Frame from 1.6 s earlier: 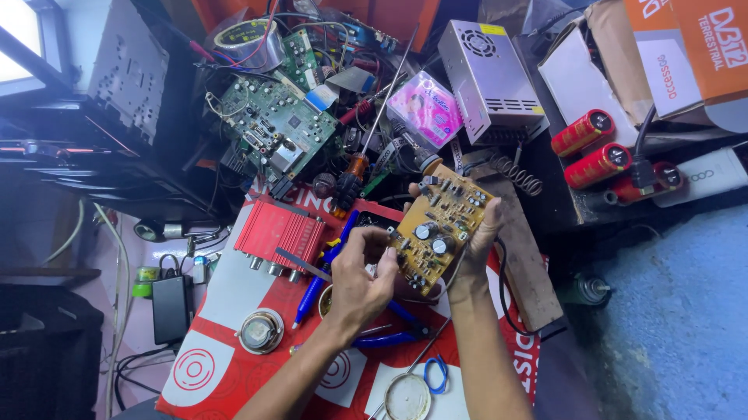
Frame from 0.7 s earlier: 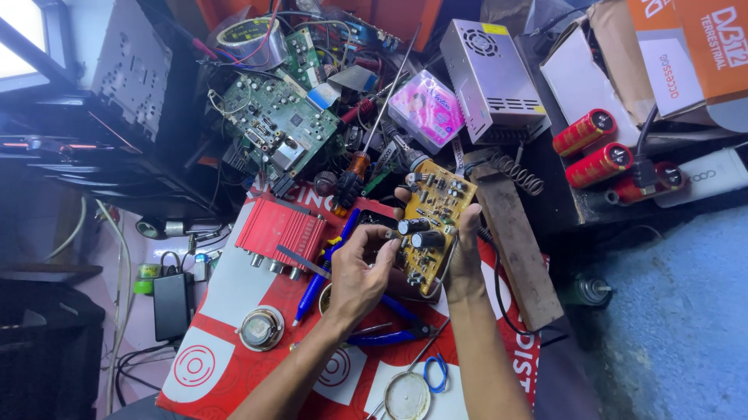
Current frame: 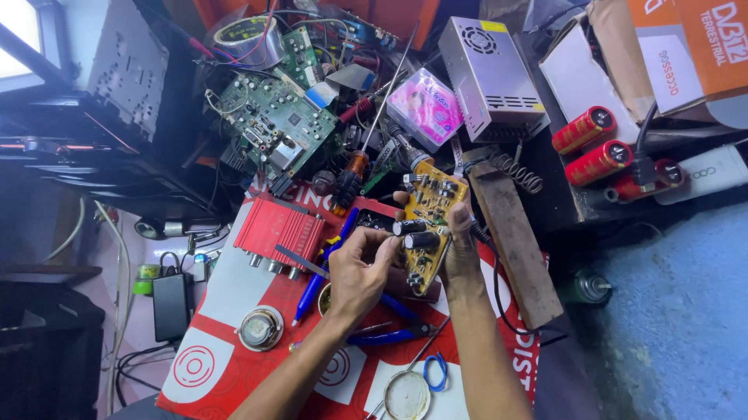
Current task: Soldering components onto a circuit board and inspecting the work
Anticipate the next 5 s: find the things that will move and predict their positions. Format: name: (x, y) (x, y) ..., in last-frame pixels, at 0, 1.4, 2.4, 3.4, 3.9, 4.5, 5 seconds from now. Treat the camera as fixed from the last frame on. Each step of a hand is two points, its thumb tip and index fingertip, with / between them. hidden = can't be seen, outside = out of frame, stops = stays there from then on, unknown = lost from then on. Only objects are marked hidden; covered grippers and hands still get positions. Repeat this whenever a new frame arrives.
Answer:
yellow circuit board: (430, 229) (453, 222) (450, 220) (423, 238) (409, 241) (405, 242) (412, 241)
soldering iron with blue handle: (421, 161) (439, 153) (431, 156) (400, 180) (401, 186) (390, 195) (398, 192)
left hand: (392, 238)/(392, 239) (403, 247)/(405, 249) (400, 250)/(404, 249) (384, 225)/(378, 202) (386, 226)/(379, 210) (387, 229)/(376, 226) (386, 230)/(382, 227)
right hand: (463, 203)/(448, 178) (513, 202)/(438, 177) (512, 191)/(423, 178) (448, 214)/(437, 197) (429, 254)/(425, 205) (414, 253)/(412, 211) (426, 242)/(422, 210)

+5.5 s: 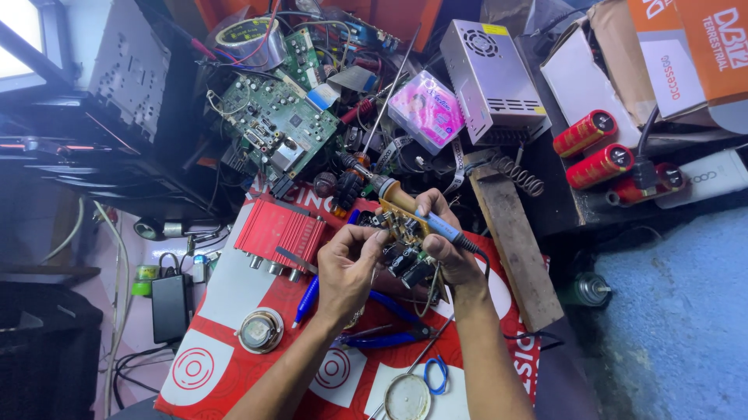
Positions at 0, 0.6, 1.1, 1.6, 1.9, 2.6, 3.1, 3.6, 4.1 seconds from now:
yellow circuit board: (408, 244) (405, 249) (398, 243) (395, 263) (396, 260) (390, 240) (419, 243) (424, 250) (441, 248)
soldering iron with blue handle: (395, 194) (393, 204) (397, 193) (395, 198) (397, 195) (402, 187) (408, 187) (400, 188) (426, 179)
left hand: (386, 234)/(385, 237) (378, 230)/(375, 234) (367, 224)/(373, 224) (370, 215)/(377, 218) (368, 212)/(378, 215) (367, 219)/(372, 209) (374, 227)/(375, 214) (374, 224)/(375, 217) (356, 217)/(358, 215)
right hand: (412, 241)/(411, 209) (411, 255)/(412, 209) (382, 283)/(412, 218) (382, 240)/(404, 221) (381, 245)/(409, 221) (384, 262)/(414, 218) (433, 229)/(431, 205) (440, 214)/(432, 205) (466, 216)/(451, 202)

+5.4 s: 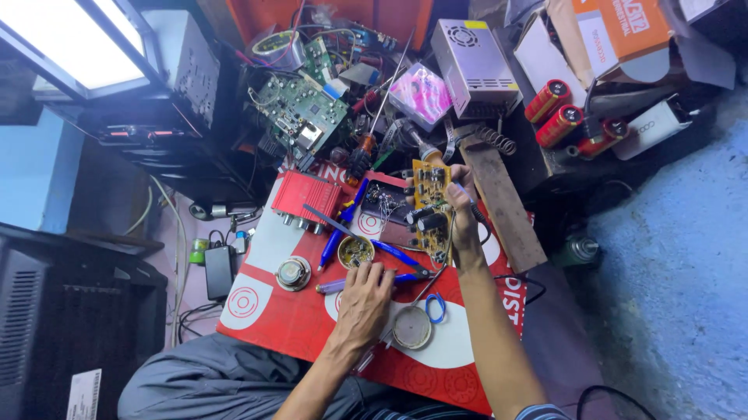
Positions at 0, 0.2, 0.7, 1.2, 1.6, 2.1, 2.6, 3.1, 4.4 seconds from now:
yellow circuit board: (432, 212) (436, 213) (448, 201) (448, 189) (442, 179) (431, 183) (424, 186) (417, 187) (418, 192)
soldering iron with blue handle: (431, 156) (433, 157) (439, 142) (437, 135) (434, 132) (431, 128) (431, 134) (424, 136) (424, 140)
blue-handled cutting pliers: (406, 270) (406, 270) (383, 239) (387, 236) (394, 253) (384, 250) (386, 255) stops
left hand: (389, 285)/(390, 273) (381, 286)/(390, 276) (373, 256)/(386, 244) (387, 251)/(404, 236) (401, 263)/(390, 244) (384, 267)/(378, 227) (380, 277)/(379, 232) (365, 271)/(377, 241) (392, 265)/(377, 246)
right hand: (449, 185)/(449, 180) (453, 189)/(453, 180) (480, 166)/(442, 148) (485, 153)/(443, 146) (480, 145)/(440, 138) (465, 150)/(431, 140) (447, 155)/(441, 163) (440, 159)/(439, 164) (441, 163)/(438, 168)

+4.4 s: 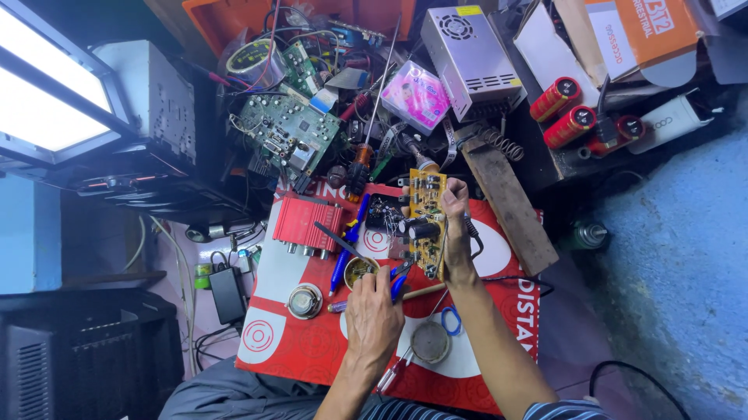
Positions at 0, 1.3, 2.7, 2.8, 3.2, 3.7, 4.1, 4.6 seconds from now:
left hand: (403, 287)/(386, 269) (388, 297)/(391, 287) (395, 292)/(393, 286) (395, 294)/(392, 283) (389, 287)/(392, 286) (393, 285)/(394, 287) (392, 292)/(396, 280) (396, 293)/(399, 285)
right hand: (449, 191)/(445, 193) (435, 194)/(437, 192) (448, 183)/(443, 189) (443, 183)/(439, 184) (444, 182)/(441, 186) (437, 183)/(440, 180) (438, 182)/(439, 181) (424, 187)/(435, 180)

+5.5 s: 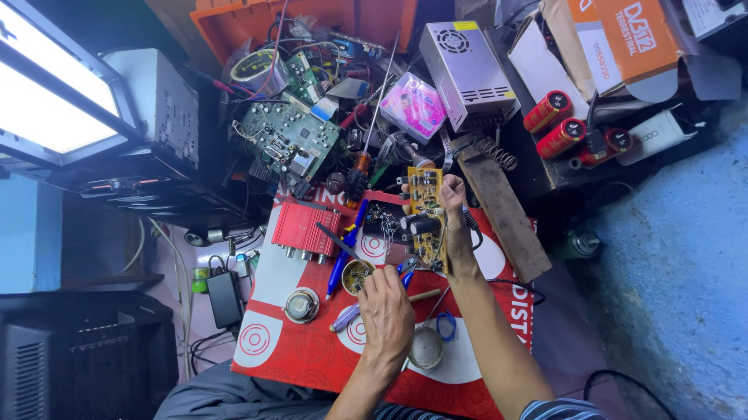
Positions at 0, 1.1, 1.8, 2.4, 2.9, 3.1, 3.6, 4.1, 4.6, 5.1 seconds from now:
left hand: (391, 286)/(392, 277) (396, 295)/(399, 279) (414, 273)/(408, 270) (406, 292)/(391, 258) (390, 289)/(381, 260) (391, 289)/(383, 261) (387, 285)/(380, 261) (388, 285)/(382, 259) (383, 282)/(379, 260) (386, 283)/(389, 276)
right hand: (446, 187)/(442, 190) (444, 187)/(442, 191) (442, 177)/(441, 180) (458, 183)/(424, 174) (457, 189)/(425, 175) (450, 189)/(421, 178) (454, 186)/(420, 176) (461, 182)/(424, 172) stops

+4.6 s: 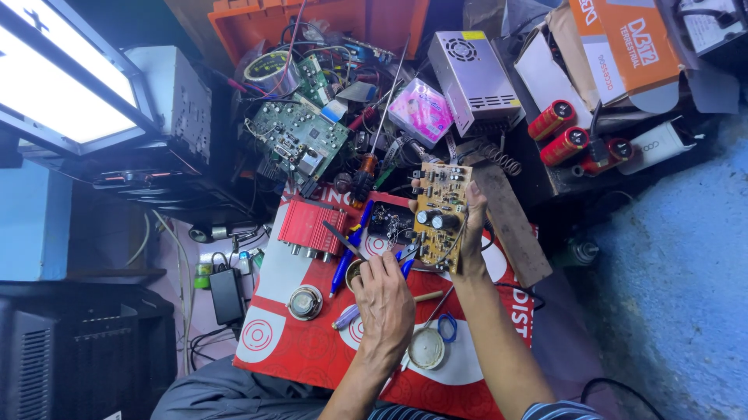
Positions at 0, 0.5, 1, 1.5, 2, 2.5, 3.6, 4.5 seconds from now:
blue-handled cutting pliers: (406, 259) (406, 260) (406, 258) (402, 251) (399, 244) stops
left hand: (388, 279)/(384, 257) (390, 280)/(394, 273) (389, 280)/(383, 251) (389, 269)/(384, 245) (385, 258)/(384, 246) (382, 260)/(383, 251) stops
right hand: (472, 182)/(432, 169) (469, 186)/(434, 171) (481, 178)/(438, 165) (474, 177)/(446, 162) (470, 172)/(443, 154) (462, 171)/(435, 156) (455, 178)/(436, 163) (457, 178)/(430, 165)

